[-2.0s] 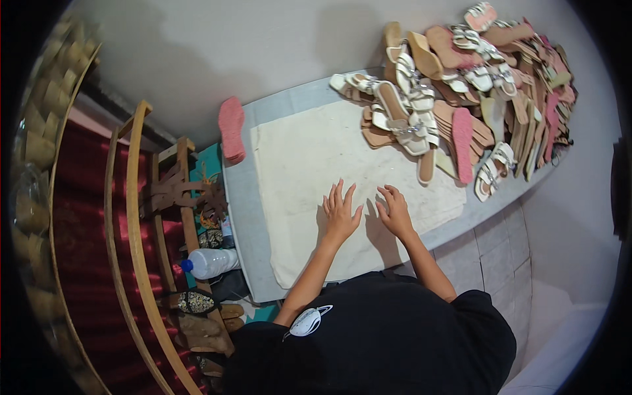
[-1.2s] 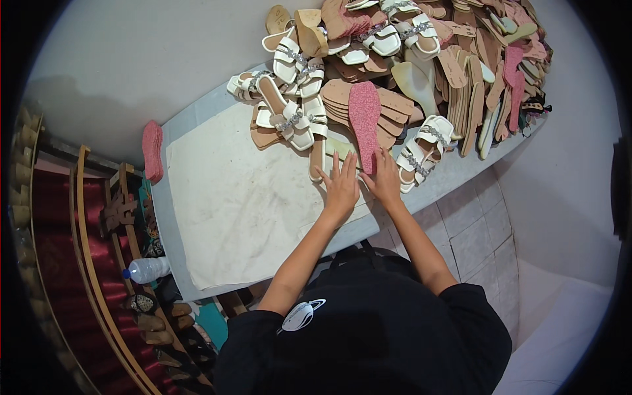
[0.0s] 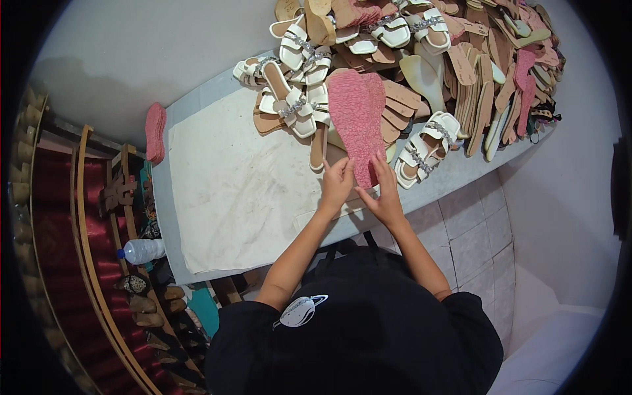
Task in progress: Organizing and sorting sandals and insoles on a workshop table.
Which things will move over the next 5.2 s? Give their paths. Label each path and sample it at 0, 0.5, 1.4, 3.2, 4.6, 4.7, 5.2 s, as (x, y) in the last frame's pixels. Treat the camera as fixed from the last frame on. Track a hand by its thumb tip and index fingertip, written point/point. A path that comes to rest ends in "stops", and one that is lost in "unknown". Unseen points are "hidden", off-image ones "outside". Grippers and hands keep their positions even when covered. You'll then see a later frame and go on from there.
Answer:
pink speckled insole: (353, 126) (344, 152) (273, 171) (147, 132) (155, 133) stops
left hand: (353, 161)/(356, 163) (333, 184)/(336, 181) (274, 204)/(276, 200) (160, 161)/(150, 151) (162, 162)/(156, 154) (162, 164)/(156, 155) (194, 182)/(181, 168)
right hand: (358, 191)/(373, 158) (361, 200)/(355, 171) (293, 184)/(292, 162) (158, 148)/(156, 137) (165, 150)/(166, 138) (164, 149)/(166, 137) (204, 175)/(206, 166)

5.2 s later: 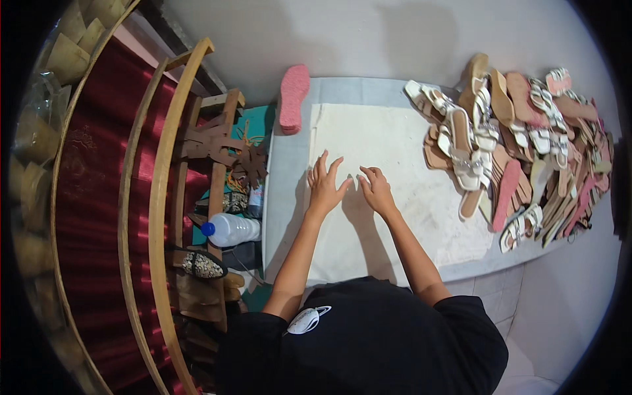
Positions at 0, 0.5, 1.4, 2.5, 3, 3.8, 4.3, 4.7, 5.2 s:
pink speckled insole: (507, 194) (507, 194) (502, 194) (497, 235) (494, 241) (420, 197) (344, 156) (302, 108) (292, 93)
left hand: (349, 181)/(340, 159) (435, 224)/(438, 203) (484, 221)/(483, 204) (472, 261)/(470, 255) (468, 269)/(467, 261) (403, 235)/(403, 226) (333, 197)/(330, 186) (310, 158)/(295, 137) (293, 132)/(282, 116)
right hand: (362, 179)/(362, 169) (441, 221)/(445, 210) (490, 228)/(493, 217) (495, 258)/(508, 238) (490, 255)/(482, 247) (425, 235)/(426, 217) (357, 194)/(356, 180) (318, 140)/(318, 129) (301, 119)/(301, 111)

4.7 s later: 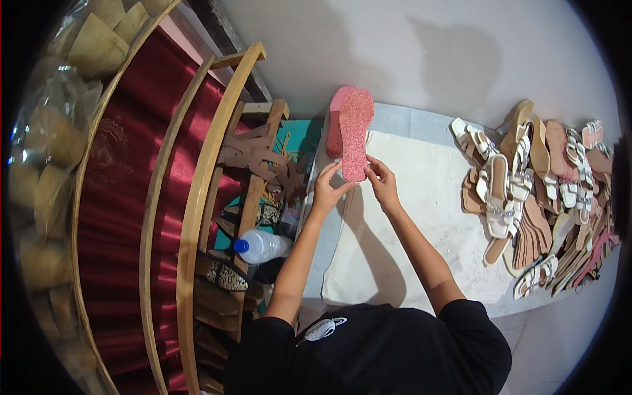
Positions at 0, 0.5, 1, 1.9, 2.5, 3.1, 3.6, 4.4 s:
pink speckled insole: (354, 133) (343, 114) stops
left hand: (354, 185)/(342, 161) (338, 153)/(329, 135) (337, 156)/(329, 138) (359, 165)/(352, 146) (465, 230)/(471, 215) (538, 209)/(538, 200) (559, 181)/(563, 156) (555, 169)/(567, 161)
right hand: (365, 168)/(365, 156) (348, 141)/(349, 132) (347, 146)/(350, 136) (374, 164)/(374, 153) (474, 230)/(478, 220) (536, 225)/(538, 217) (553, 204)/(554, 197) (570, 168)/(576, 164)

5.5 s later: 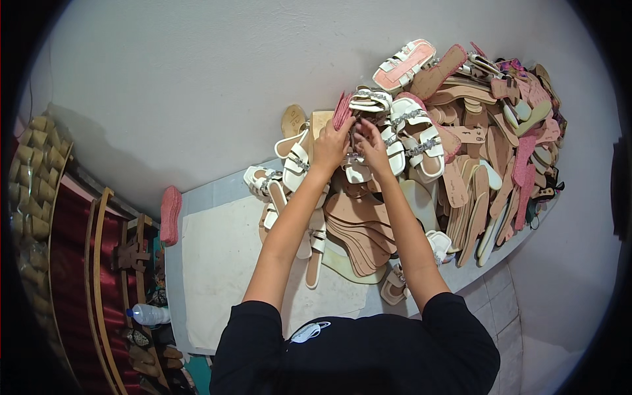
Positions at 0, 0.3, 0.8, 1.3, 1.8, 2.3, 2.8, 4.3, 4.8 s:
bunch of pink insoles: (343, 112) (344, 108) (340, 181) (362, 246) (361, 246) (367, 247) stops
pink speckled insole: hidden hidden (337, 190) (360, 265) (354, 266) (353, 272) (320, 288) (161, 238) (171, 218)
left hand: (346, 140)/(353, 118) (341, 131)/(345, 108) (324, 213)/(309, 195) (348, 284)/(329, 264) (355, 292)/(340, 267) (352, 282)/(345, 262) (327, 287)/(331, 275) (194, 253)/(193, 243) (199, 241)/(193, 233)
right hand: (360, 144)/(362, 121) (360, 135)/(368, 115) (347, 198)/(366, 182) (362, 265)/(381, 242) (360, 269)/(367, 249) (362, 271)/(370, 252) (355, 274)/(344, 258) (202, 261)/(206, 244) (204, 236)/(208, 223)

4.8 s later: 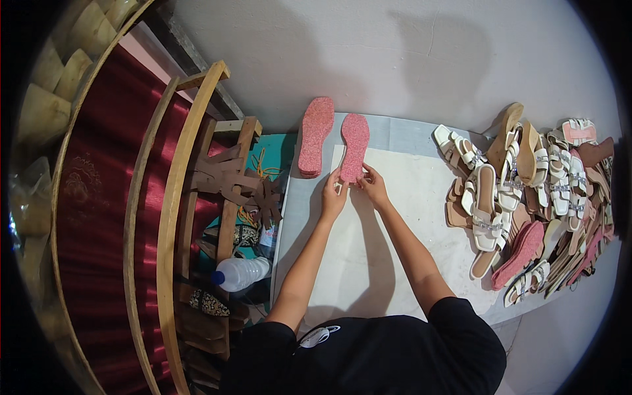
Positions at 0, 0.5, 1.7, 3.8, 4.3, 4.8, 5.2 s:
pink speckled insole: (522, 253) (522, 253) (522, 253) (519, 249) (492, 254) (439, 240) (401, 253)
left hand: (348, 183)/(338, 168) (348, 187)/(339, 171) (346, 194)/(334, 173) (502, 281)/(507, 257) (475, 276)/(476, 267) (429, 276)/(429, 267) (385, 283)/(388, 274)
right hand: (356, 177)/(362, 162) (354, 176)/(359, 161) (348, 178)/(354, 162) (504, 283)/(511, 271) (488, 284)/(492, 268) (439, 307)/(432, 296) (411, 305)/(408, 282)

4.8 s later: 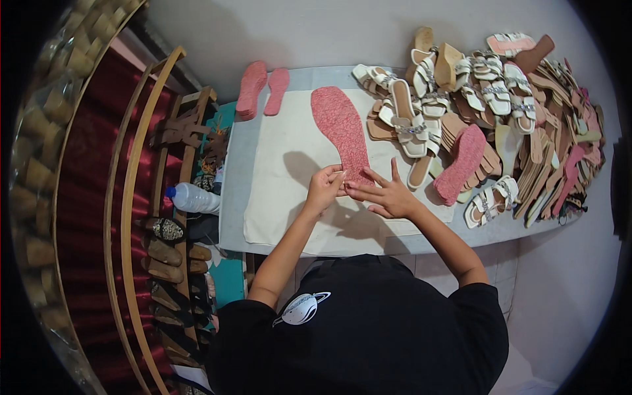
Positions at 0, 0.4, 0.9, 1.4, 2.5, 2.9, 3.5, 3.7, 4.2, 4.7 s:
pink speckled insole: (346, 138) (301, 154) (275, 156) (271, 150) (268, 88) stops
left hand: (344, 173)/(346, 168) (301, 183)/(306, 178) (281, 186)/(286, 182) (277, 183)/(280, 178) (284, 132)/(258, 119) (283, 131)/(259, 117) (284, 126)/(261, 113) stops
right hand: (366, 209)/(351, 194) (329, 203)/(315, 174) (308, 181)/(287, 175) (310, 103)/(317, 90) (286, 113)/(290, 109) stops

